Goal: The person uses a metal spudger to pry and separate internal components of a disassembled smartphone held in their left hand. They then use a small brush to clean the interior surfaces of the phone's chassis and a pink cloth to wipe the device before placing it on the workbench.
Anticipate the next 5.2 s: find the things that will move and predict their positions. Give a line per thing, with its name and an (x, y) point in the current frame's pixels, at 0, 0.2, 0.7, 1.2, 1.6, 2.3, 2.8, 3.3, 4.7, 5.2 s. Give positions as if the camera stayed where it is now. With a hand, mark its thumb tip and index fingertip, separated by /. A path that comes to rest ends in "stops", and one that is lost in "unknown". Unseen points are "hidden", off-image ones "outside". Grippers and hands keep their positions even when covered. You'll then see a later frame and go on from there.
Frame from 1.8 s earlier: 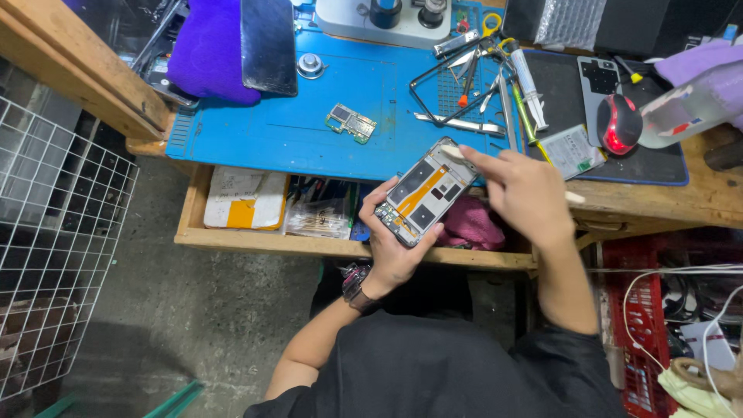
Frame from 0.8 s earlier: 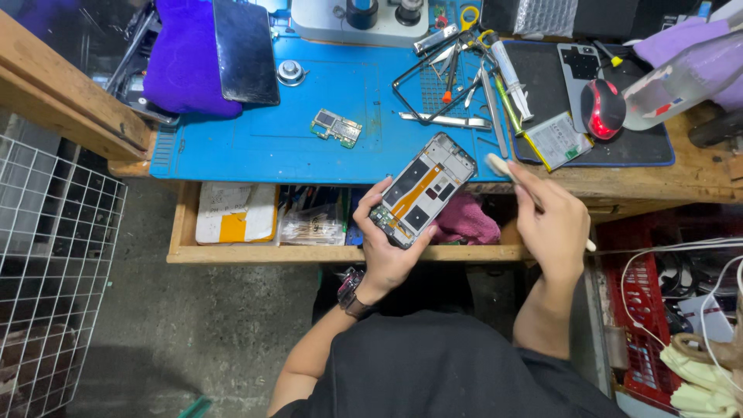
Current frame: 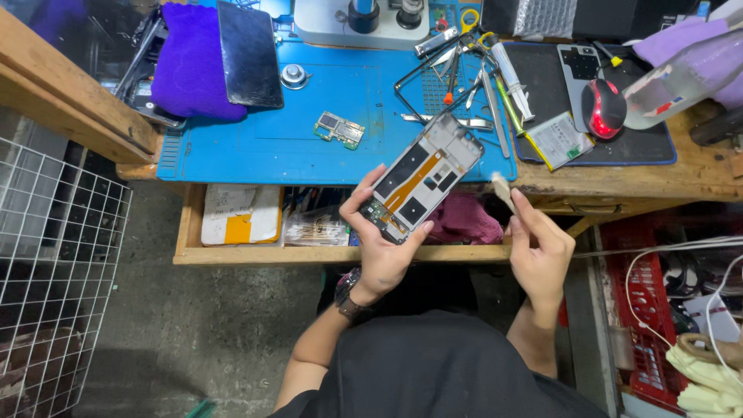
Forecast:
smartphone chassis with orange flex cable: (421, 179) (435, 135) (484, 117) (484, 116) (460, 128) (461, 135) (447, 120) (467, 119) (481, 137) (406, 106)
cream toothbrush: (511, 200) (483, 214) (441, 191) (451, 198) (446, 200) (425, 200) (433, 199) (430, 185) (445, 167) (451, 105)
left hand: (430, 221)/(374, 185) (441, 198)/(376, 166) (470, 185)/(415, 145) (476, 186)/(429, 141) (464, 187)/(420, 145) (460, 194)/(403, 154) (446, 180)/(396, 145) (455, 178)/(408, 140) (451, 188)/(424, 125) (381, 142)/(353, 77)
right hand: (517, 215)/(523, 189) (501, 231)/(496, 207) (475, 215)/(455, 184) (483, 219)/(464, 187) (478, 220)/(463, 190) (461, 224)/(443, 196) (469, 224)/(448, 191) (469, 220)/(451, 186) (476, 196)/(463, 168) (476, 118)/(460, 100)

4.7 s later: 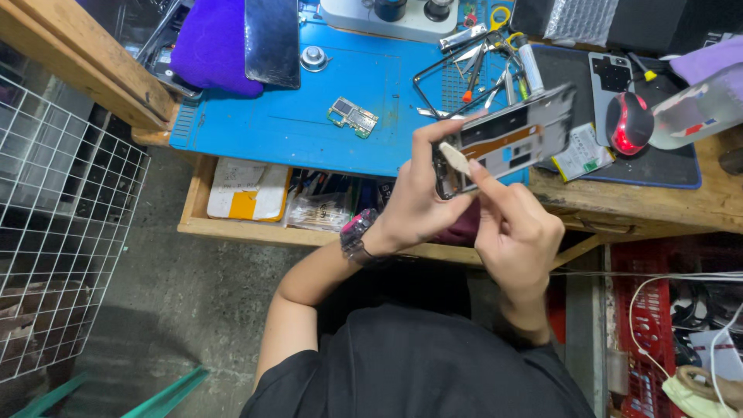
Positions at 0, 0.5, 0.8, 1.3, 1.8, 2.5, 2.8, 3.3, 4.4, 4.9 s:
smartphone chassis with orange flex cable: (504, 140) (431, 100) (430, 103) (430, 103) (430, 103) (436, 104) (430, 89) (369, 32) (359, 40) (318, 24)
cream toothbrush: (463, 166) (477, 104) (486, 114) (486, 114) (486, 114) (473, 114) (481, 117) (579, 86) (559, 120) (559, 120)
small phone circuit board: (353, 116) (353, 116) (353, 116) (353, 116) (353, 116) (353, 116) (353, 116) (353, 116) hidden (371, 134)
left hand: (466, 189)/(447, 121) (401, 134)/(381, 65) (442, 222)/(434, 223) (423, 254)/(427, 234) (427, 257)/(434, 232) (414, 136)/(425, 61) (410, 123)/(423, 38) (386, 79)/(371, 23) (354, 59)/(350, 24) (313, 54)/(300, 37)
right hand: (491, 200)/(481, 170) (501, 120)/(487, 100) (490, 222)/(482, 221) (430, 241)/(434, 231) (430, 246)/(432, 236) (458, 133)/(450, 104) (469, 120)/(465, 102) (570, 57)/(565, 54) (364, 142)/(357, 115) (399, 142)/(369, 132)

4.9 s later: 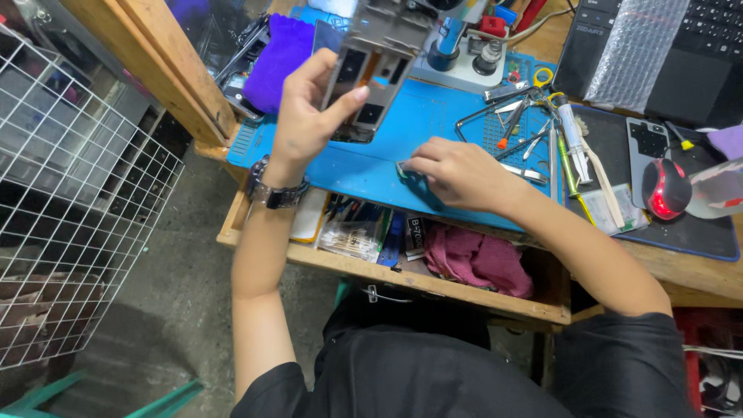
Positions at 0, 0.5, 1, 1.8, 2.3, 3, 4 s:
smartphone chassis with orange flex cable: (374, 67) (349, 71) (360, 91) (363, 89) (363, 91) (429, 128) (390, 164)
small phone circuit board: (409, 170) (419, 180) (416, 184) (410, 118) stops
black phone rim frame: (502, 124) (502, 124) (502, 124) (503, 155) (504, 156) (637, 122) (662, 183)
left hand: (366, 92)/(356, 77) (346, 86)/(333, 84) (356, 104)/(341, 104) (358, 98)/(346, 98) (361, 97)/(353, 89) (400, 149)/(425, 120) (381, 202)/(404, 144)
right hand: (431, 179)/(404, 166) (491, 155)/(473, 137) (428, 189)/(422, 174) (508, 166)/(469, 122) (499, 134)/(490, 128) (672, 81)/(649, 90) (677, 173)/(676, 167)

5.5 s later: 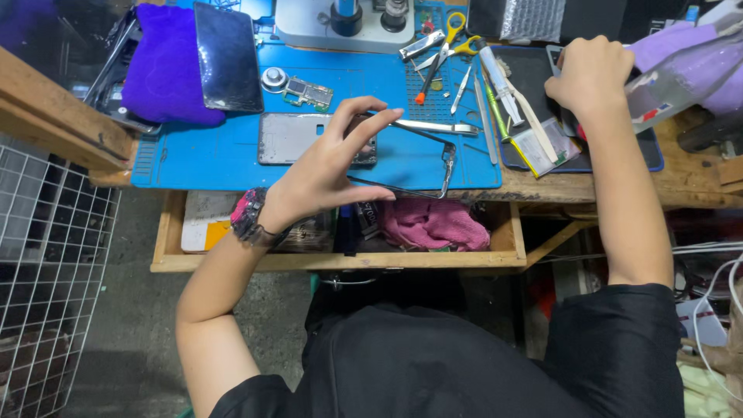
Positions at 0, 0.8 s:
black phone rim frame: (397, 153) (375, 144)
grey phone back cover: (565, 79) (543, 73)
left hand: (392, 201)/(399, 113) (366, 171)/(362, 107)

